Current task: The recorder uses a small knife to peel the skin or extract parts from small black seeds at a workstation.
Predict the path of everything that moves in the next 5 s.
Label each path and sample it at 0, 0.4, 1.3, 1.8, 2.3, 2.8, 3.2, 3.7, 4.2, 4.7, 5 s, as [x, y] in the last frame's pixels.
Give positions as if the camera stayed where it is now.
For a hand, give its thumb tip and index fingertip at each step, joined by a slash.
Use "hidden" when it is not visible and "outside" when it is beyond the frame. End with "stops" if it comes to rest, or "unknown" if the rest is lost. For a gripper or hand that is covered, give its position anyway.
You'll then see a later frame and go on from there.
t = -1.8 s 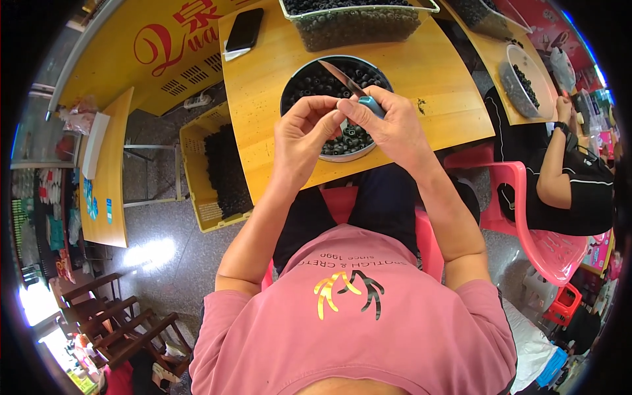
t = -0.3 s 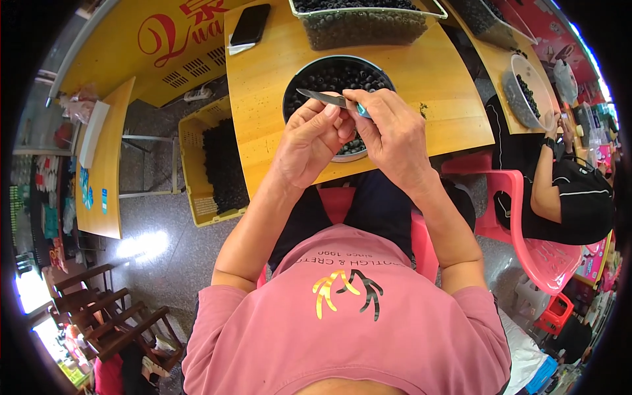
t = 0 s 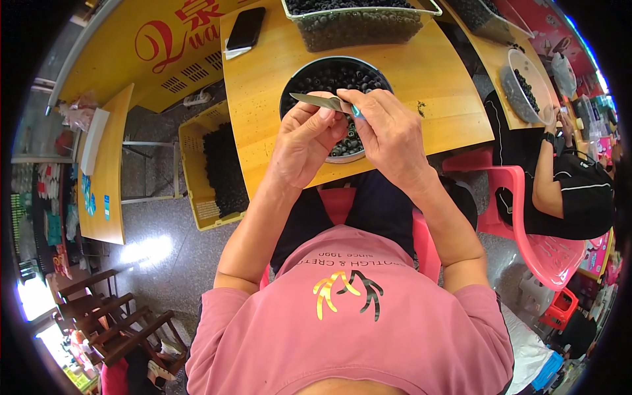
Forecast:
small knife with blue handle: [338, 105] [351, 89] [336, 102] [338, 100] [337, 100] [349, 95] [366, 87] [365, 87] [415, 89] [408, 97] [404, 96]
small black seed: [331, 107] [326, 101] [328, 98] [333, 102] [332, 102] [340, 121] [338, 107] [343, 117] [206, 125] hidden hidden
left hand: [325, 106]/[334, 100] [315, 105]/[327, 103] [323, 104]/[325, 104] [324, 105]/[328, 98] [324, 104]/[328, 100] [334, 126]/[339, 116] [331, 112]/[338, 108] [334, 120]/[341, 116] [206, 128]/[201, 121] [316, 125]/[323, 123] [336, 116]/[338, 108]
right hand: [360, 110]/[348, 91] [346, 101]/[344, 90] [350, 112]/[345, 96] [356, 109]/[349, 91] [355, 110]/[348, 90] [362, 107]/[357, 91] [352, 112]/[347, 101] [350, 102]/[343, 103] [401, 94]/[393, 94] [395, 106]/[389, 102] [391, 104]/[385, 101]

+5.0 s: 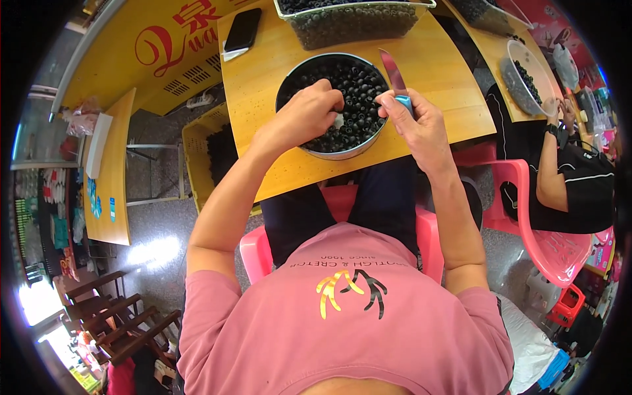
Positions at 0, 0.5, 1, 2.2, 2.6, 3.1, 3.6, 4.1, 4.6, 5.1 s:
small knife with blue handle: [400, 90] [372, 84] [372, 86] [346, 92] [346, 84] [344, 89] [332, 105] [335, 108] [352, 94] [379, 84]
small black seed: hidden [343, 101] [339, 106] [328, 111] [328, 106] [327, 106] [326, 102] [328, 105] [333, 113] [208, 119]
left hand: [335, 113]/[337, 105] [349, 113]/[349, 82] [338, 112]/[336, 103] [325, 114]/[326, 104] [326, 111]/[328, 101] [320, 111]/[325, 102] [320, 108]/[322, 95] [322, 111]/[325, 99] [329, 118]/[329, 109] [208, 123]/[201, 116]
right hand: [387, 99]/[381, 96] [355, 94]/[352, 95] [354, 97]/[351, 103] [358, 102]/[355, 89] [334, 100]/[333, 95] [339, 101]/[331, 99] [347, 112]/[342, 96] [351, 111]/[346, 96] [343, 108]/[333, 103] [371, 95]/[361, 89]

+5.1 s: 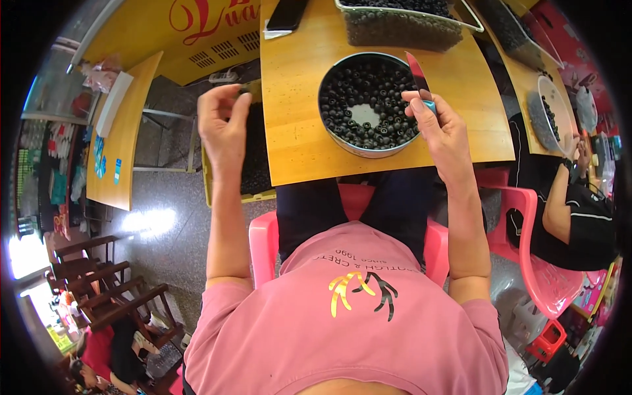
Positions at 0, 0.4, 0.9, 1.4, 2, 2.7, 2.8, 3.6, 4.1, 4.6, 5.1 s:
small knife with blue handle: [424, 92] [420, 97] [427, 98] [425, 97] [419, 100] [420, 100] [420, 100] [394, 106] [396, 99] [406, 96] [424, 96]
small black seed: hidden hidden [387, 106] [392, 104] [392, 109] [394, 108] [393, 108] [387, 105] [385, 105] [387, 106] [236, 98]
left hand: [242, 96]/[237, 88] [360, 112]/[363, 109] [380, 116]/[382, 106] [391, 114]/[388, 99] [393, 120]/[394, 103] [394, 113]/[395, 104] [392, 113]/[392, 104] [385, 109]/[385, 100] [383, 112]/[383, 101] [384, 115]/[385, 101] [240, 101]/[233, 92]
right hand: [415, 101]/[404, 93] [414, 107]/[407, 102] [418, 107]/[412, 102] [405, 101]/[399, 98] [405, 104]/[394, 100] [407, 104]/[394, 99] [407, 103]/[394, 99] [406, 114]/[405, 101] [409, 108]/[410, 97] [397, 104]/[390, 110] [416, 104]/[405, 104]

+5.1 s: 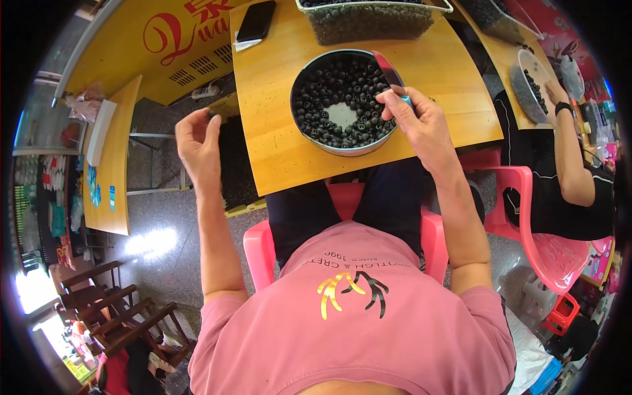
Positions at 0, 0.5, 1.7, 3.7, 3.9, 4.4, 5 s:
small knife with blue handle: [397, 86] [388, 89] [391, 91] [364, 102] [362, 107] [386, 93] [391, 97]
small black seed: hidden hidden [363, 105] [357, 107] [356, 105] [234, 113] hidden
left hand: [217, 117]/[209, 110] [335, 126]/[338, 120] [361, 115]/[358, 103] [355, 113]/[355, 105] [353, 110]/[353, 102] [232, 120]/[228, 111] [334, 117]/[339, 113]
right hand: [389, 96]/[379, 97] [383, 99]/[379, 99] [374, 97]/[372, 93] [375, 112]/[375, 101] [373, 113]/[373, 102] [392, 103]/[392, 98] [395, 107]/[396, 100]

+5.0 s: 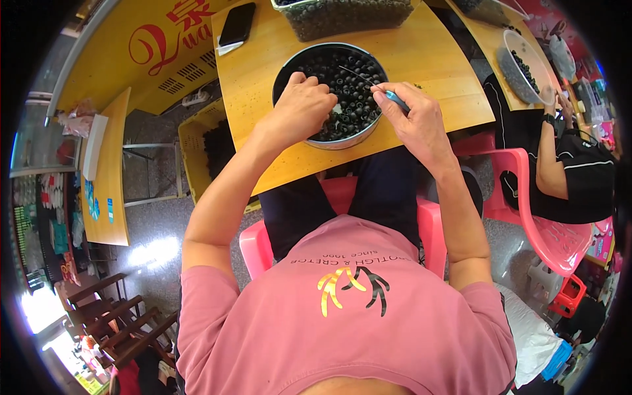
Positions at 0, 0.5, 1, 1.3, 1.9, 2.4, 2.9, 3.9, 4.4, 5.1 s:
small knife with blue handle: [375, 87] [378, 78] [379, 80] [375, 81] [356, 81] [345, 93] [344, 94] [359, 86] [341, 100] [352, 86]
small black seed: hidden [350, 100] [349, 94] [345, 97] [335, 92] [334, 92] [334, 92] [338, 103] [330, 94] [333, 112]
left hand: [321, 112]/[326, 107] [355, 109]/[357, 89] [349, 105]/[344, 90] [348, 108]/[343, 91] [335, 98]/[336, 88] [332, 99]/[334, 90] [330, 97]/[336, 89] [338, 115]/[338, 98] [325, 101]/[328, 92] [330, 121]/[334, 107]
right hand: [380, 96]/[381, 90] [360, 88]/[360, 77] [361, 84]/[351, 78] [354, 88]/[347, 86] [354, 91]/[353, 85] [357, 97]/[355, 88] [356, 99]/[354, 88] [343, 99]/[340, 103] [350, 108]/[348, 97] [365, 95]/[364, 85]

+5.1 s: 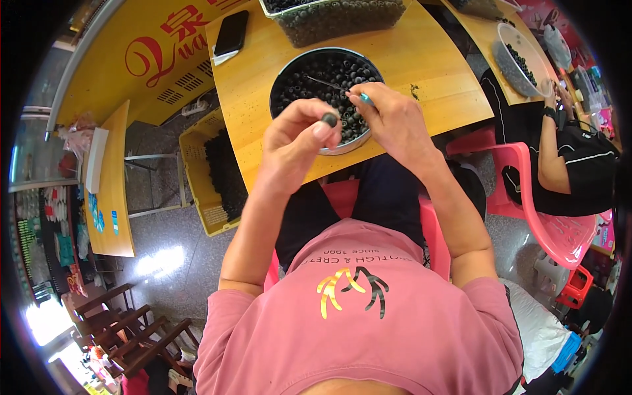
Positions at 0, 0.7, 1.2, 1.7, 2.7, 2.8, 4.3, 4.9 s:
small knife with blue handle: [348, 91] [370, 87] [368, 90] [372, 86] [371, 81] [373, 82] [356, 89] [351, 88]
small black seed: hidden hidden [344, 93] [344, 100] [347, 105] [347, 105] [352, 115] [335, 110]
left hand: [326, 128]/[330, 114] [324, 116]/[324, 111] [340, 94]/[345, 88] [336, 104]/[338, 99] [346, 113]/[347, 101] [345, 113]/[346, 101] [344, 122]/[346, 111] [335, 121]/[336, 106]
right hand: [361, 99]/[359, 89] [376, 99]/[375, 91] [364, 103]/[366, 91] [355, 107]/[352, 101] [357, 98]/[356, 100] [357, 98]/[356, 100] [363, 96]/[362, 87] [346, 103]/[334, 107]

